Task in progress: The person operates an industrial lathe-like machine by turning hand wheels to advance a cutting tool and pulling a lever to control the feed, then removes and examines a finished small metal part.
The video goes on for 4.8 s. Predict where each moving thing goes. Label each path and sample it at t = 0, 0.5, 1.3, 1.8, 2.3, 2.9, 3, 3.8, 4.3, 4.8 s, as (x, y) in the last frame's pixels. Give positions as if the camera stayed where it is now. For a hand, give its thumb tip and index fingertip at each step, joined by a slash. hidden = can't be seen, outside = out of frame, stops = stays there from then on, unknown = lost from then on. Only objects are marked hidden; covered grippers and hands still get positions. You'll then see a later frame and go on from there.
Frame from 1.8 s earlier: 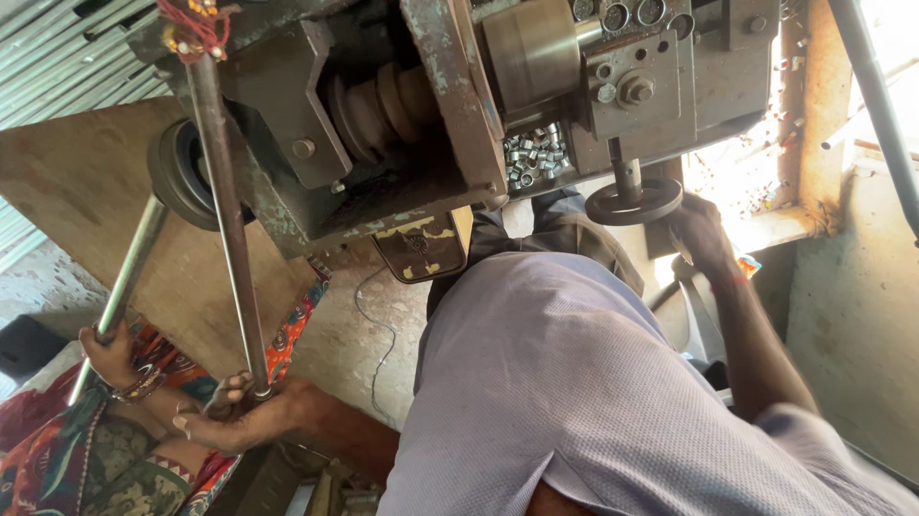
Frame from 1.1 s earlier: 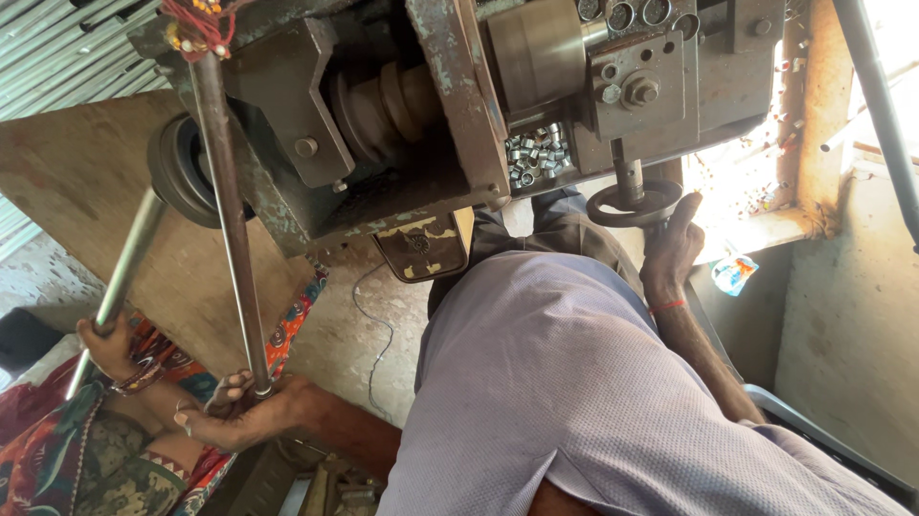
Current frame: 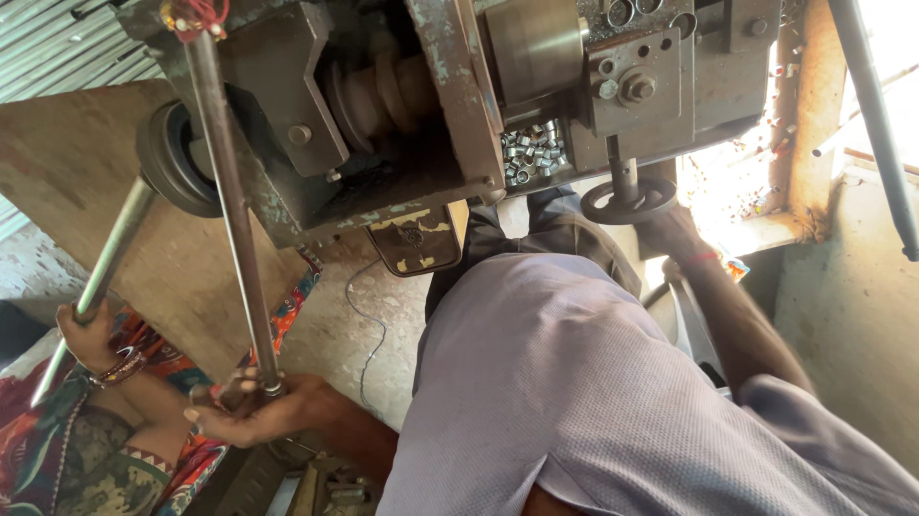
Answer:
left hand: (245, 376)/(202, 409) (171, 414)/(177, 390) (169, 420)/(195, 390) (170, 423)/(168, 382) (171, 421)/(170, 385) (235, 374)/(189, 417) (164, 421)/(162, 386) (166, 419)/(169, 386) (167, 418)/(168, 383) (186, 425)/(175, 385)
right hand: (608, 204)/(607, 182) (558, 206)/(564, 211) (667, 192)/(628, 220) (698, 186)/(653, 226) (630, 196)/(626, 194) (601, 204)/(606, 190) (575, 214)/(587, 214) (688, 188)/(640, 203) (594, 206)/(598, 231) (593, 226)/(590, 216)

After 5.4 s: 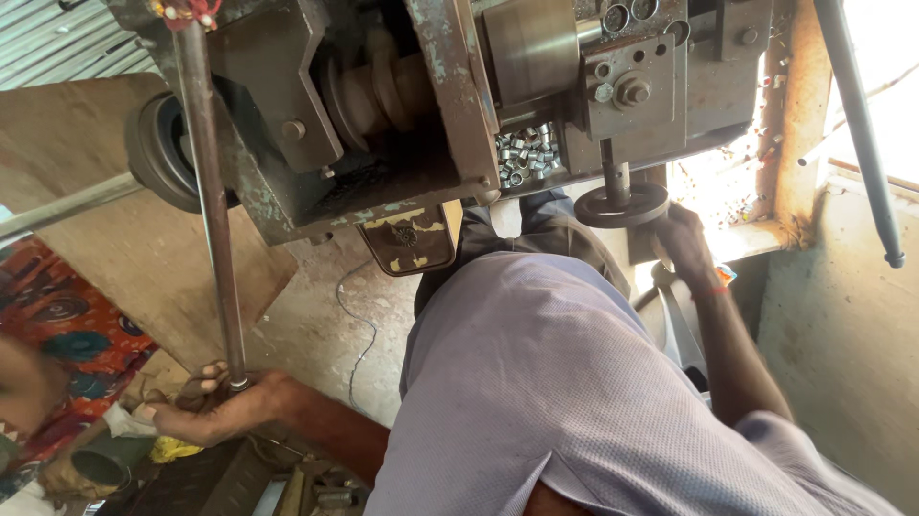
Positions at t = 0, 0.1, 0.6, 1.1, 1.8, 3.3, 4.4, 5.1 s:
left hand: (160, 426)/(162, 386) (156, 420)/(164, 387) (153, 417)/(151, 381) (160, 420)/(153, 382) (234, 369)/(180, 411) (156, 417)/(154, 381) (185, 387)/(148, 392) (153, 414)/(161, 383)
right hand: (623, 212)/(615, 191) (616, 202)/(607, 192) (680, 194)/(631, 211) (593, 208)/(593, 223) (604, 199)/(596, 193) (640, 204)/(618, 214) (596, 227)/(585, 222) (677, 200)/(636, 193)

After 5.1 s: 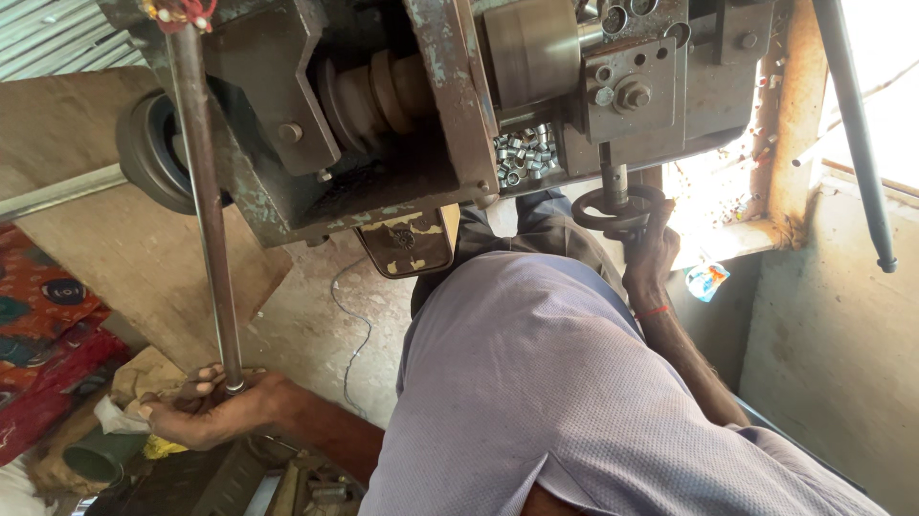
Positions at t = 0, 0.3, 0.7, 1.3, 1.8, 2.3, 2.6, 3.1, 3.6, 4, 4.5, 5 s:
left hand: (146, 414)/(154, 384) (145, 417)/(152, 386) (145, 411)/(156, 384) (181, 422)/(171, 389) (143, 415)/(134, 384) (146, 417)/(157, 388) (152, 416)/(154, 384) (150, 417)/(142, 387) (215, 376)/(167, 413) (147, 417)/(139, 386) stops
right hand: (673, 202)/(632, 193) (689, 191)/(638, 221) (560, 202)/(574, 209) (595, 198)/(598, 184) (611, 205)/(603, 197) (674, 202)/(632, 200) (689, 195)/(633, 205) (594, 195)/(601, 195) (592, 198)/(597, 187) (618, 213)/(617, 188) (666, 203)/(626, 213) (640, 203)/(618, 221)

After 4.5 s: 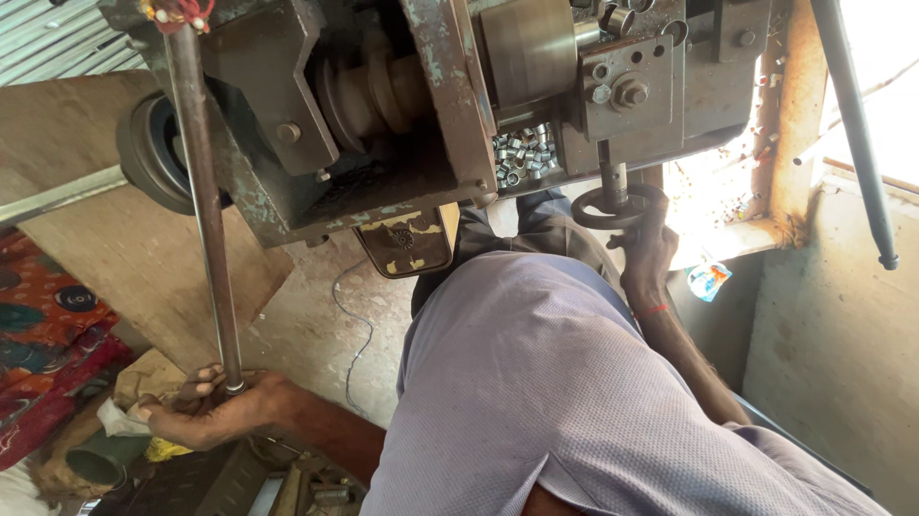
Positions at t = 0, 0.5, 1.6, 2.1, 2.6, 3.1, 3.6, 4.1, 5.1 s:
left hand: (151, 421)/(146, 383) (148, 419)/(144, 386) (147, 421)/(143, 385) (147, 415)/(153, 383) (153, 417)/(151, 387) (148, 418)/(145, 387) (225, 372)/(177, 411) (153, 416)/(144, 386) (145, 414)/(166, 392)
right hand: (666, 202)/(627, 212) (641, 202)/(619, 220) (581, 228)/(576, 218) (637, 203)/(609, 222) (692, 191)/(644, 226) (627, 200)/(627, 203) (590, 202)/(591, 192) (599, 209)/(601, 207) (569, 210)/(574, 207)

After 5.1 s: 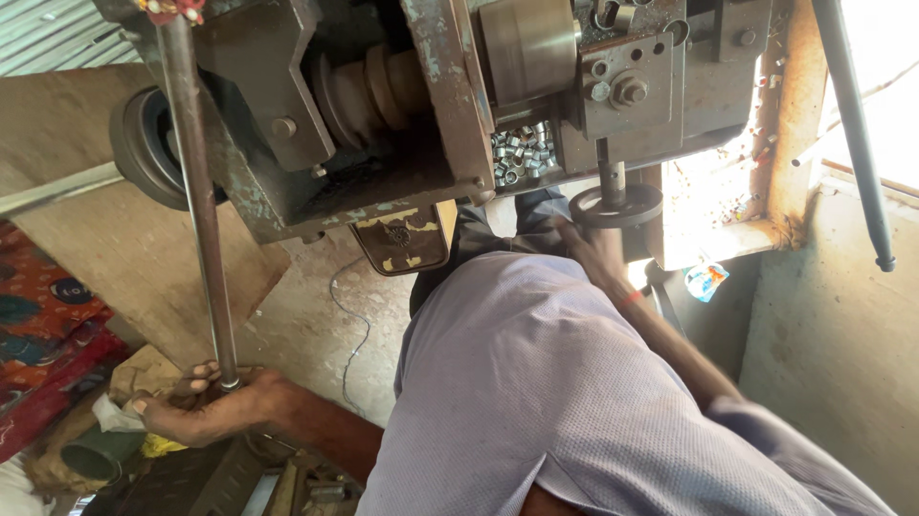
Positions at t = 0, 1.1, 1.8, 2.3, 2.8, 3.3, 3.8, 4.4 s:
left hand: (139, 410)/(160, 388) (137, 412)/(153, 386) (141, 413)/(136, 386) (141, 410)/(179, 393) (161, 407)/(168, 390) (134, 407)/(163, 384) (139, 409)/(157, 384) (135, 412)/(152, 390)
right hand: (567, 209)/(572, 206) (622, 206)/(612, 187) (675, 192)/(626, 200) (559, 209)/(567, 217) (587, 208)/(579, 188) (616, 210)/(599, 207) (668, 201)/(630, 198) (562, 208)/(568, 204)

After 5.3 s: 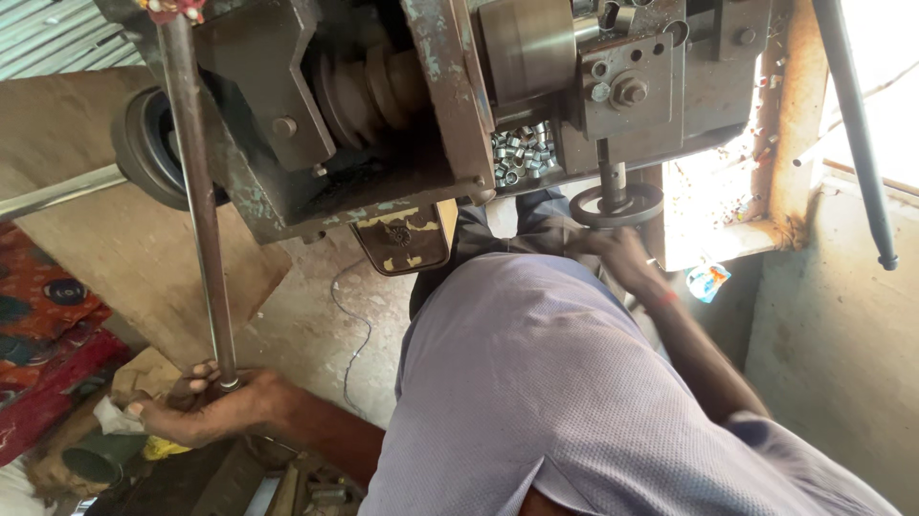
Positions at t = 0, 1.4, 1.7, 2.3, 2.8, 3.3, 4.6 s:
left hand: (137, 413)/(132, 385) (137, 410)/(160, 387) (147, 413)/(142, 385) (141, 411)/(168, 387) (145, 414)/(144, 381) (146, 417)/(154, 383) (146, 411)/(172, 383)
right hand: (577, 221)/(566, 230) (602, 203)/(600, 212) (581, 226)/(575, 221) (619, 202)/(605, 193) (660, 200)/(617, 207) (691, 193)/(640, 226) (618, 209)/(610, 194)

